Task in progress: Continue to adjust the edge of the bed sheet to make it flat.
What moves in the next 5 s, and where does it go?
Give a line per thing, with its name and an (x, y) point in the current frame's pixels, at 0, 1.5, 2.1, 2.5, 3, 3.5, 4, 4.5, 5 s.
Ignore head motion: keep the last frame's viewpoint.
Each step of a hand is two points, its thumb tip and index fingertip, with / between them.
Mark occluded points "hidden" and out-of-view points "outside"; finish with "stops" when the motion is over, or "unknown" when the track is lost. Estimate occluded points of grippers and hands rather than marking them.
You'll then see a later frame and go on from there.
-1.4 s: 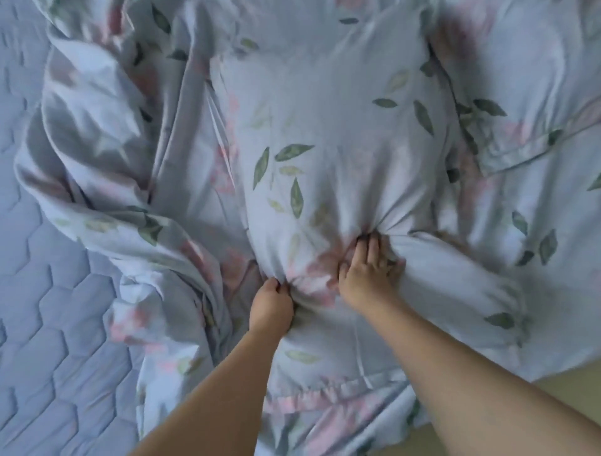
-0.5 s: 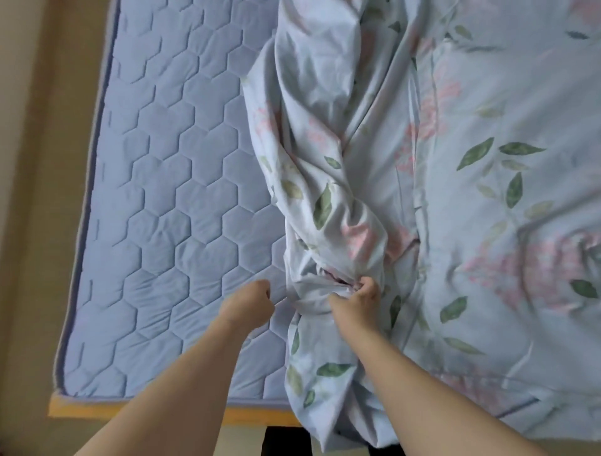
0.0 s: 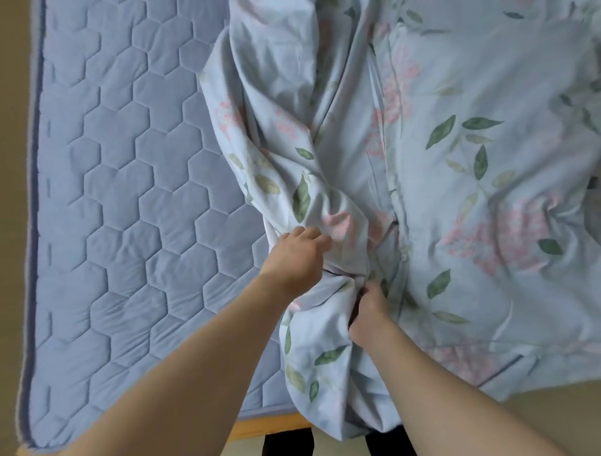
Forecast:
floral bed sheet: (343, 188) (489, 174) (428, 213) (399, 263) (286, 376) (296, 333) (293, 326) (257, 344) (104, 391)
left hand: (312, 250)/(327, 244) (288, 348)/(294, 348) (231, 395)/(250, 365) outside outside (118, 409)/(132, 408) (188, 380)/(197, 370) (146, 364)/(134, 382) outside
right hand: (356, 276)/(340, 280) (462, 400)/(518, 436) outside/(441, 428) outside outside outside outside (177, 435)/(185, 432) outside

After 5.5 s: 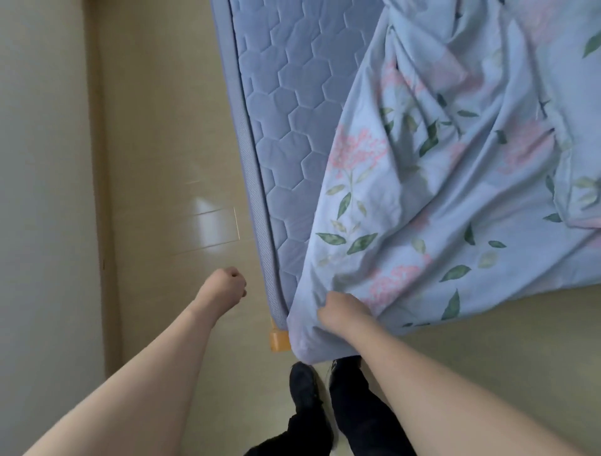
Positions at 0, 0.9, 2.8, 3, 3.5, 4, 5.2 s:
floral bed sheet: (460, 179) (440, 218) (395, 184) (394, 183) (397, 179) (373, 150) (340, 14)
left hand: (235, 284)/(245, 288) (339, 238)/(346, 238) (192, 204)/(193, 212) (230, 165)/(231, 169) (266, 148)/(269, 154) (309, 107)/(313, 124) (192, 11)/(195, 24)
right hand: (324, 305)/(329, 302) (337, 296)/(337, 298) (242, 264)/(237, 273) (245, 228)/(252, 222) (277, 202)/(307, 197) (246, 154)/(252, 162) (228, 45)/(235, 53)

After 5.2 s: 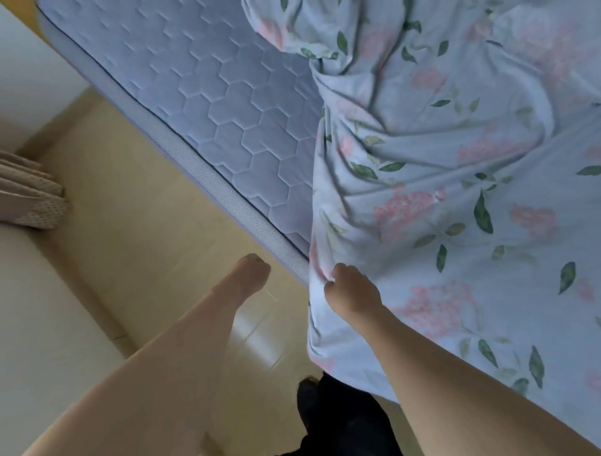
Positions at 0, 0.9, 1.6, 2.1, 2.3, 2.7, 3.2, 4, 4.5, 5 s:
floral bed sheet: (460, 197) (460, 181) (335, 153) (311, 115) (318, 92) (305, 88) (238, 57) (227, 23) (248, 61) (266, 65)
left hand: (261, 264)/(262, 267) (362, 191)/(362, 196) (213, 207)/(217, 204) (168, 190)/(171, 187) (180, 151)/(181, 148) (228, 100)/(233, 113) (144, 92)/(156, 93) (97, 86)/(102, 87) (176, 67)/(184, 69) (206, 60)/(212, 66)
right hand: (335, 282)/(337, 278) (372, 246)/(373, 246) (249, 249)/(260, 234) (226, 196)/(235, 191) (236, 171)/(243, 171) (216, 155)/(232, 165) (167, 161)/(178, 149) (146, 98)/(157, 105) (173, 111)/(175, 119) (198, 108)/(205, 114)

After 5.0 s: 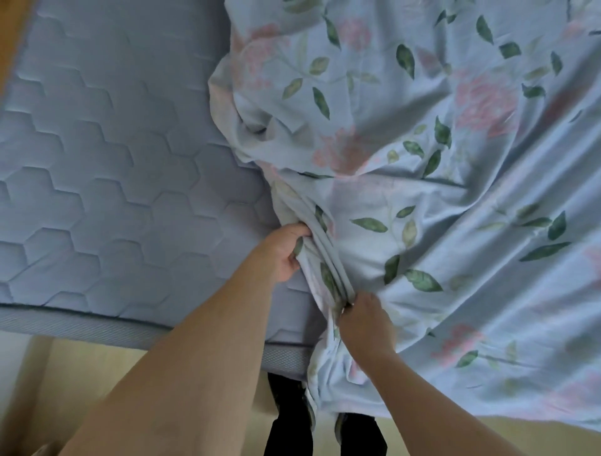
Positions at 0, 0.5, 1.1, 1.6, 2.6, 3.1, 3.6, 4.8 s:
floral bed sheet: (441, 207) (306, 216) (274, 223) (360, 191) (216, 245) (221, 151) (224, 88) (246, 45)
left hand: (316, 232)/(320, 231) (117, 306)/(114, 308) (106, 369)/(106, 354) (228, 299)/(233, 281) outside outside (14, 232)/(20, 227) (138, 205)/(142, 216)
right hand: (352, 305)/(356, 301) (219, 319)/(225, 294) (192, 353)/(200, 328) (296, 300)/(292, 306) (126, 329)/(138, 290) unknown

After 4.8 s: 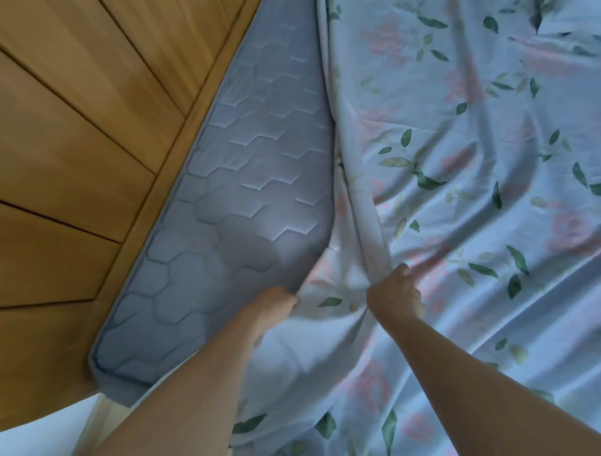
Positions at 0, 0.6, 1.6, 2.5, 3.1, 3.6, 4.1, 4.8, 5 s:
floral bed sheet: (460, 216) (253, 172) (169, 201) (231, 291) (259, 326) (271, 344) (278, 368) (330, 427) outside
left hand: (291, 304)/(292, 314) (110, 298)/(98, 333) (42, 348)/(51, 359) (139, 392)/(127, 363) (178, 351)/(155, 325) (176, 350)/(153, 327) (145, 402)/(125, 398) (156, 451)/(165, 447) (208, 455)/outside
right hand: (384, 291)/(395, 275) (170, 225)/(171, 236) (119, 229)/(133, 227) (153, 348)/(150, 309) (193, 338)/(189, 308) (202, 358)/(201, 327) (204, 370)/(205, 336) (286, 432)/(294, 425) outside

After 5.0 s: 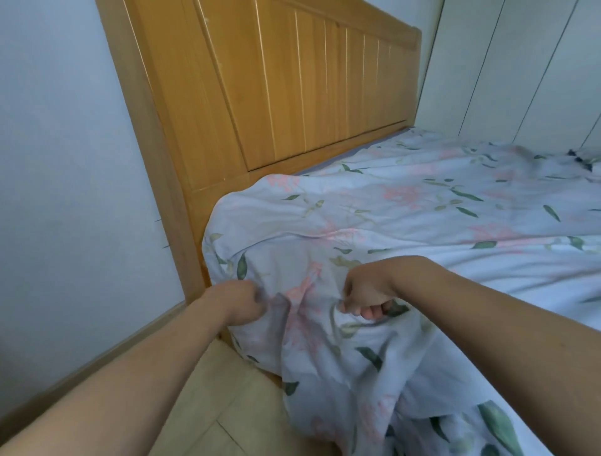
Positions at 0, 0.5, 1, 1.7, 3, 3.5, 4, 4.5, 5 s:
floral bed sheet: (423, 244) (522, 288) (569, 270) (359, 234) (450, 212) (427, 201) (405, 196) (402, 195) (381, 196)
left hand: (264, 302)/(250, 312) (378, 344)/(371, 338) (372, 353)/(356, 349) (209, 256)/(211, 261) (311, 180)/(310, 172) (313, 170)/(321, 169) (334, 166)/(337, 168) (323, 163)/(327, 160) (335, 177)/(331, 175)
right hand: (343, 311)/(366, 314) (480, 352)/(477, 346) (518, 379)/(520, 381) (276, 274)/(280, 271) (382, 209)/(387, 198) (346, 183)/(359, 180) (352, 186)/(366, 180) (360, 192)/(375, 186) (362, 194)/(379, 191)

